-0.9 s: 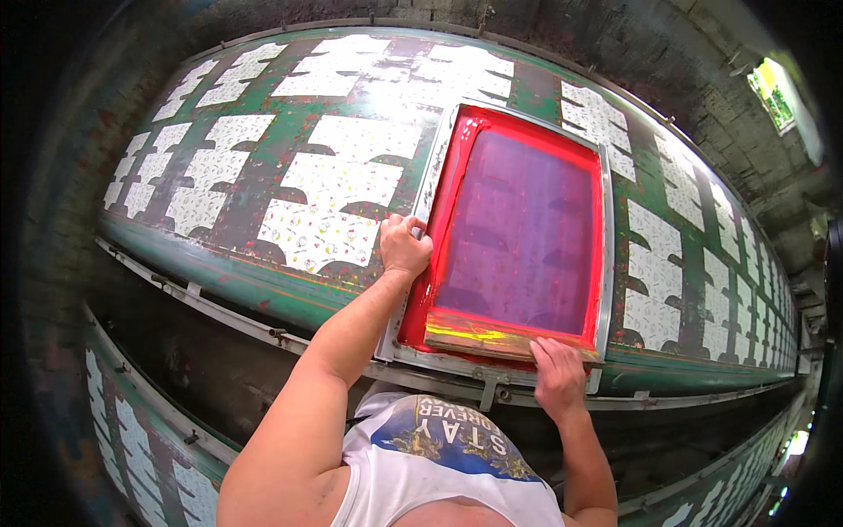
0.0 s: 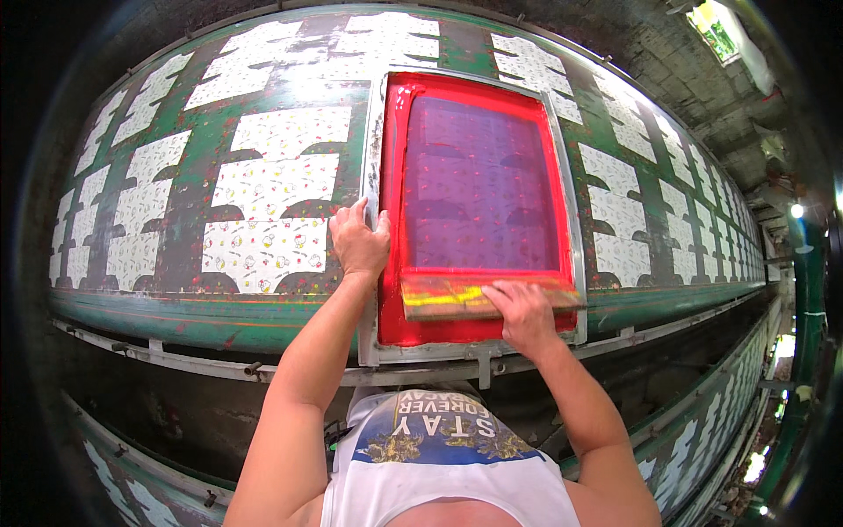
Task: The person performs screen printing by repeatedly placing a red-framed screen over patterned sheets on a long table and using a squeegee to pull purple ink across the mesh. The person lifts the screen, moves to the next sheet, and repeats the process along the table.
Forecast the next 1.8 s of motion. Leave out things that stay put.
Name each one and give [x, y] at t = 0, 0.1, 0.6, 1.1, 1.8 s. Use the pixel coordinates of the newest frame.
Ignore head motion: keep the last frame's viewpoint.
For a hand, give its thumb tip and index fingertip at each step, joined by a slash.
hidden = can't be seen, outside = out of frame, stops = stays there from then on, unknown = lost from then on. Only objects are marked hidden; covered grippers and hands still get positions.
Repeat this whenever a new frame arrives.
wooden squeegee with yellow streak: [490, 298] [490, 266] [485, 127] [490, 98] [495, 225]
right hand: [508, 308]/[489, 288] [508, 275]/[487, 255] [489, 130]/[473, 121] [497, 100]/[478, 92] [508, 227]/[488, 217]

